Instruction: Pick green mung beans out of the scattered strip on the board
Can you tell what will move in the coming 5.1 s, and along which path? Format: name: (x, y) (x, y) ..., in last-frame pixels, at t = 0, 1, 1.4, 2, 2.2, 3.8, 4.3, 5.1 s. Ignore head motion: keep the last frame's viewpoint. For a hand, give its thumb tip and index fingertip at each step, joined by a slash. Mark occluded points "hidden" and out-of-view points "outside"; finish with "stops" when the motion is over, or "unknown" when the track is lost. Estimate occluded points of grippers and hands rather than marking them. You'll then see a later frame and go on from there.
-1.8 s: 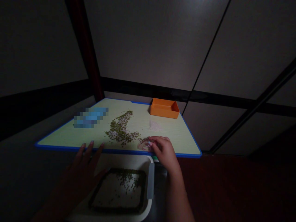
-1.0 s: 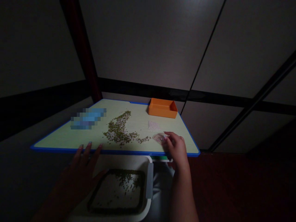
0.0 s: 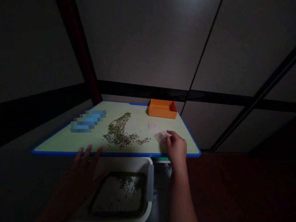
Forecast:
clear pink plastic scraper: (161, 137) (148, 138) (155, 144) (158, 147) (154, 143) (148, 132) (137, 136) (157, 134)
right hand: (167, 136)/(165, 132) (154, 138)/(152, 134) (163, 141)/(161, 143) (163, 149)/(161, 152) (160, 145)/(157, 147) (151, 132)/(151, 135) (141, 135)/(141, 137) (162, 134)/(160, 134)

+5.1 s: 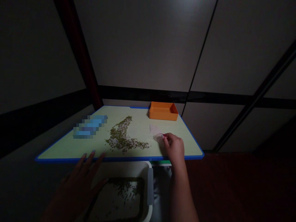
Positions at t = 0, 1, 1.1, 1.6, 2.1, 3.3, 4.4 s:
clear pink plastic scraper: (159, 138) (156, 142) (156, 142) (156, 144) (156, 142) (155, 147) (155, 145)
right hand: (164, 137)/(162, 137) (163, 140)/(159, 138) (164, 140)/(159, 138) (163, 141)/(158, 140) (163, 141)/(159, 139) (161, 143)/(158, 143) (160, 142)/(158, 143)

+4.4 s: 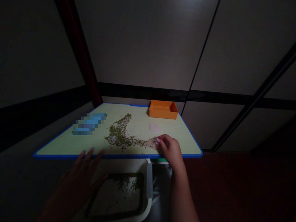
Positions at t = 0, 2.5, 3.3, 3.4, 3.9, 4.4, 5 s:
clear pink plastic scraper: (154, 142) (151, 144) (142, 150) (142, 151) (149, 145) (155, 139) (157, 140)
right hand: (159, 140)/(156, 141) (157, 141)/(154, 142) (147, 147)/(144, 148) (148, 147)/(145, 146) (155, 143)/(153, 143) (162, 138)/(160, 139) (163, 139)/(161, 140)

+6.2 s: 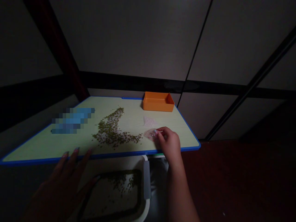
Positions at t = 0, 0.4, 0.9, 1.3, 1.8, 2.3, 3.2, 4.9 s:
clear pink plastic scraper: (151, 134) (147, 136) (147, 139) (151, 133) (145, 131) (149, 136) (147, 136) (148, 138)
right hand: (157, 133)/(155, 133) (155, 134)/(152, 134) (153, 136)/(152, 137) (157, 133)/(155, 133) (151, 130)/(149, 130) (155, 134)/(154, 135) stops

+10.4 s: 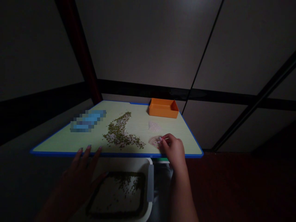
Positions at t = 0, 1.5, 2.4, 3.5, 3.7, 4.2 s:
clear pink plastic scraper: (155, 141) (151, 145) (147, 147) stops
right hand: (162, 139)/(161, 141) (157, 142)/(156, 144) (153, 143)/(152, 144) stops

